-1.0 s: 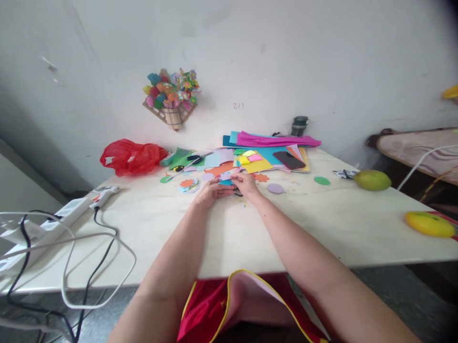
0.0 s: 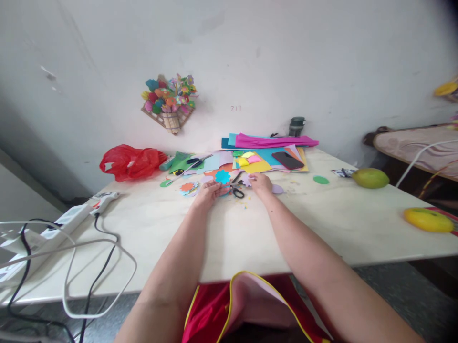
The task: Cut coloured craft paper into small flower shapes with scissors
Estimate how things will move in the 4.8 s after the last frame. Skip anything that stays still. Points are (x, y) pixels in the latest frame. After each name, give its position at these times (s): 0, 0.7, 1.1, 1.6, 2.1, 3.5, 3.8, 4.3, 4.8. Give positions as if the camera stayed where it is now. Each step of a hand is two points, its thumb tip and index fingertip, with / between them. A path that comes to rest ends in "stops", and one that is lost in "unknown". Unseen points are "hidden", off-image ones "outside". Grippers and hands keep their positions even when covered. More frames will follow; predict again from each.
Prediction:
blue paper flower: (223, 176) (223, 176) (222, 177) (214, 173) (212, 173) (224, 175) hidden hidden hidden
left hand: (223, 184)/(222, 182) (222, 184)/(223, 183) (222, 183)/(222, 183) (214, 180)/(215, 179) (212, 180)/(213, 179) (222, 180)/(223, 181) (228, 182)/(228, 184) stops
right hand: (251, 180)/(248, 177) (248, 176)/(247, 173) (253, 179)/(251, 178) (236, 188)/(237, 183) (240, 190)/(239, 185) (248, 188)/(246, 181) (248, 190)/(249, 181) (247, 196)/(250, 188) (251, 183)/(246, 181)

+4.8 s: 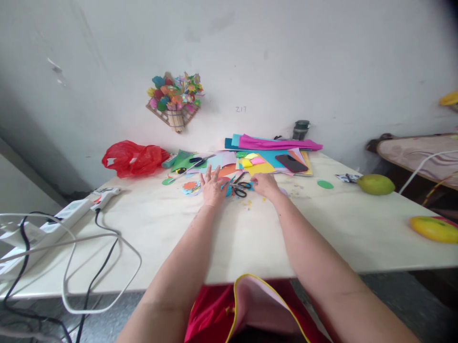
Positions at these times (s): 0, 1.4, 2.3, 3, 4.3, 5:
black-handled scissors: (239, 187) (247, 178) (247, 179) (242, 180) (239, 189) (239, 189)
blue paper flower: hidden (229, 179) (231, 183) (227, 181) (218, 176) (220, 180)
left hand: (233, 184)/(231, 185) (232, 183)/(229, 187) (232, 187)/(231, 189) (230, 184)/(228, 182) (221, 176)/(217, 179) (225, 179)/(222, 179)
right hand: (254, 185)/(250, 182) (238, 177)/(241, 174) (238, 180)/(241, 175) (231, 183)/(236, 176) (228, 184)/(233, 191) (227, 186)/(233, 192)

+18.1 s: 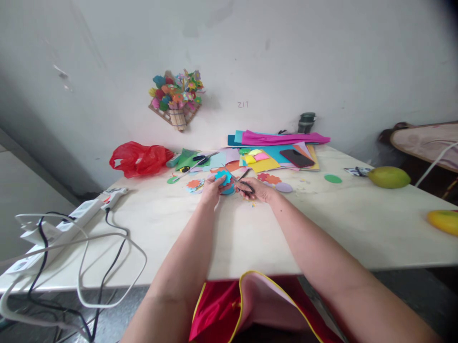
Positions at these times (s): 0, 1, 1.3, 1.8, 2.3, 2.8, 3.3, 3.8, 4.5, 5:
left hand: (228, 176)/(226, 177) (227, 175)/(225, 177) (227, 175)/(226, 177) (227, 175)/(225, 177) (228, 173)/(226, 176) (222, 170)/(223, 175) (219, 169)/(219, 174) (220, 170)/(216, 177) (228, 176)/(225, 178) (228, 177)/(226, 179)

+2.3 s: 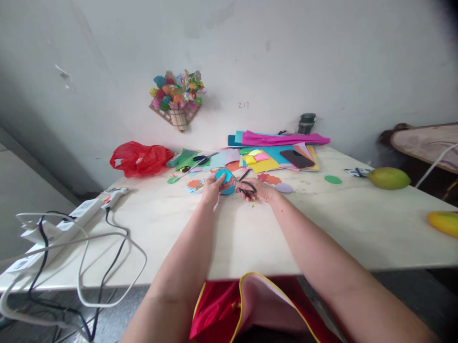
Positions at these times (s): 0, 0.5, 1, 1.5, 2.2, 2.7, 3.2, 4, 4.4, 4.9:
left hand: (228, 173)/(226, 176) (222, 171)/(223, 175) (219, 169)/(220, 174) (221, 170)/(217, 177) (228, 176)/(225, 178) stops

